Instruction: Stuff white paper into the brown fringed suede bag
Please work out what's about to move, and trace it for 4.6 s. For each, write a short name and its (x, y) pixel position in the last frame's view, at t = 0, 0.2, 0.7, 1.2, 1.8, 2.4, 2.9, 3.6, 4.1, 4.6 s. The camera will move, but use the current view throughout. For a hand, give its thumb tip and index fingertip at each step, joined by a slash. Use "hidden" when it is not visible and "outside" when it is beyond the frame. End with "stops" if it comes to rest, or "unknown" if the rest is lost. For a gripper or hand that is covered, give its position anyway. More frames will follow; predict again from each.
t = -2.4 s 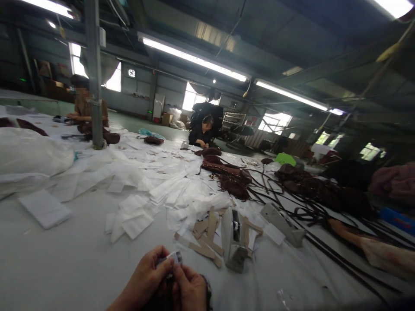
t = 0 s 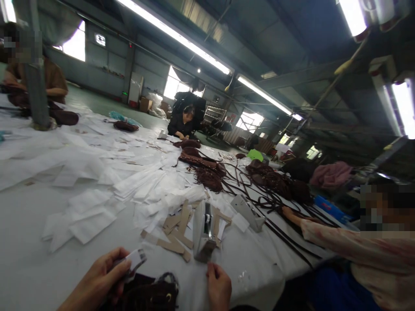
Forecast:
strap bundle wrapped in white paper: (135, 259) (143, 255) (144, 261) (143, 264) (143, 259) (142, 257) (147, 264) (148, 259) (148, 261) (149, 270)
piece of clear tape: (209, 262) (194, 259) (145, 260) hidden hidden hidden hidden hidden hidden hidden
left hand: (137, 252)/(135, 261) (141, 253)/(139, 261) (147, 262)/(145, 267) (146, 267)/(144, 275) (143, 257)/(142, 259) (140, 256)/(142, 260) (147, 263)/(150, 268) (147, 266)/(149, 261) (144, 273)/(145, 234) (144, 262)/(146, 235)
right hand: (209, 255)/(206, 267) (192, 264)/(189, 271) (145, 262)/(141, 277) (144, 264)/(145, 287) (146, 263)/(139, 278) (146, 263)/(148, 259) (149, 265)/(151, 267) (146, 277)/(159, 249) (150, 289)/(167, 249) (144, 281)/(161, 248)

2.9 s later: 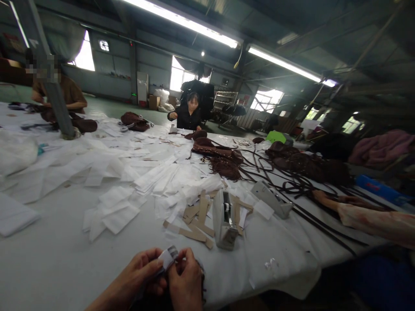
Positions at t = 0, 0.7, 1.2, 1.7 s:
left hand: (167, 257)/(171, 261) (167, 260)/(169, 255) (165, 266)/(163, 228) (164, 256)/(164, 230)
right hand: (170, 257)/(172, 260) (167, 270)/(179, 243) (171, 282)/(186, 242) (165, 274)/(180, 242)

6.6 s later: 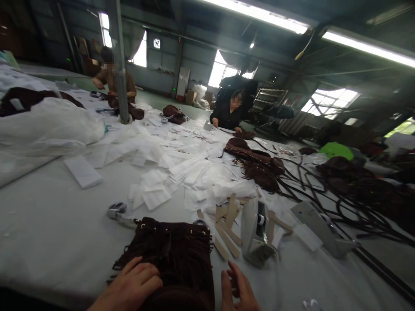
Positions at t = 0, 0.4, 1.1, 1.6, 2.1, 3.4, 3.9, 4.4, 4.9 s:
brown fringed suede bag: (172, 263) (167, 262) (170, 266) (170, 264) (172, 268) (183, 247) (181, 239) (170, 244) (166, 253)
white paper sheet: hidden hidden hidden hidden hidden hidden (160, 199) (159, 197) (131, 190)
left hand: (151, 308)/(162, 289) (172, 255)/(170, 242) (166, 244)/(172, 239) (174, 223)/(174, 241) (164, 218)/(177, 235) (172, 224)/(171, 231) (174, 218)/(172, 232) (155, 198)/(150, 200) (135, 186)/(133, 187)

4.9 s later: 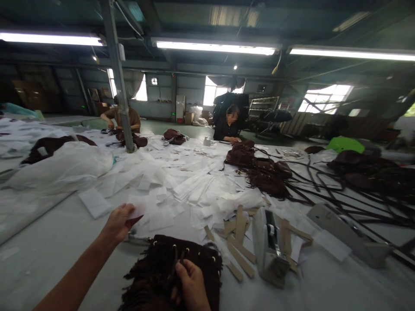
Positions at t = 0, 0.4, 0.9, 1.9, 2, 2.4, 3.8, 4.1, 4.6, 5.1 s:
brown fringed suede bag: (172, 276) (178, 283) (174, 285) (175, 286) (178, 290) (171, 294) (167, 293) stops
white paper sheet: (135, 213) (162, 282) (168, 278) (175, 273) (174, 269) (175, 270) (166, 293) (165, 288) (164, 286) (160, 291)
left hand: (139, 209)/(137, 210) (166, 276)/(171, 273) (179, 261)/(181, 267) (173, 263)/(175, 265) (173, 260)/(173, 261) unknown
right hand: (176, 259)/(175, 268) (180, 257)/(178, 260) (180, 250)/(179, 259) (189, 274)/(188, 266) (209, 278)/(206, 275) (193, 262)/(191, 291) (182, 296)/(180, 295) (179, 299)/(174, 302) (170, 302)/(163, 302) (169, 296)/(167, 304)

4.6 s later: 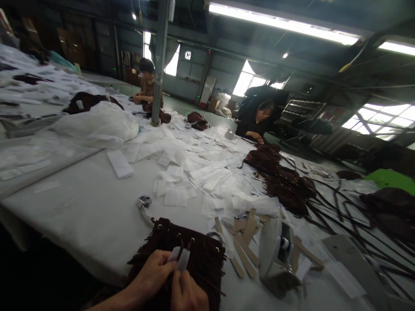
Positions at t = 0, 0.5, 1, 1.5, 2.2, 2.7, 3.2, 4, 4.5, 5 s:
brown fringed suede bag: (176, 268) (178, 267) (176, 266) (176, 267) (174, 273) (174, 275) (174, 273) (174, 273) (174, 274) (174, 278)
white paper sheet: (179, 260) (176, 263) (171, 259) (171, 263) (174, 266) (171, 272) (170, 272) (169, 272) (168, 267) (169, 268)
piece of clear tape: hidden hidden hidden hidden hidden hidden hidden (292, 298) (289, 287) hidden
left hand: (182, 262)/(173, 272) (183, 258)/(176, 268) (173, 260)/(172, 256) (169, 263)/(175, 250) (174, 268)/(179, 255) (177, 262)/(171, 274) (174, 267)/(169, 274) (173, 269)/(169, 272) (173, 259)/(172, 269) (173, 262)/(173, 271)
right hand: (182, 276)/(174, 272) (181, 270)/(176, 274) (175, 248)/(169, 256) (171, 249)/(169, 260) (179, 252)/(177, 271) (177, 258)/(172, 274) unknown

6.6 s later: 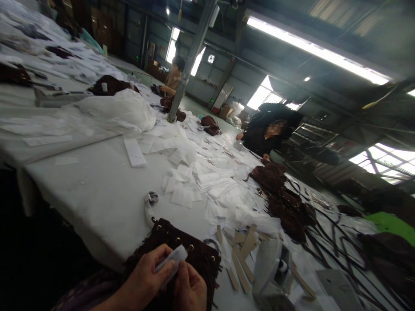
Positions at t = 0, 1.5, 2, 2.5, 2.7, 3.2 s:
brown fringed suede bag: (175, 268) hidden hidden (177, 276) stops
piece of clear tape: hidden (291, 288) outside (171, 287) (165, 274) hidden
right hand: (181, 260)/(169, 268) (292, 295)/(291, 304) outside (173, 289)/(167, 302) (167, 271)/(161, 291) (166, 269)/(165, 297)

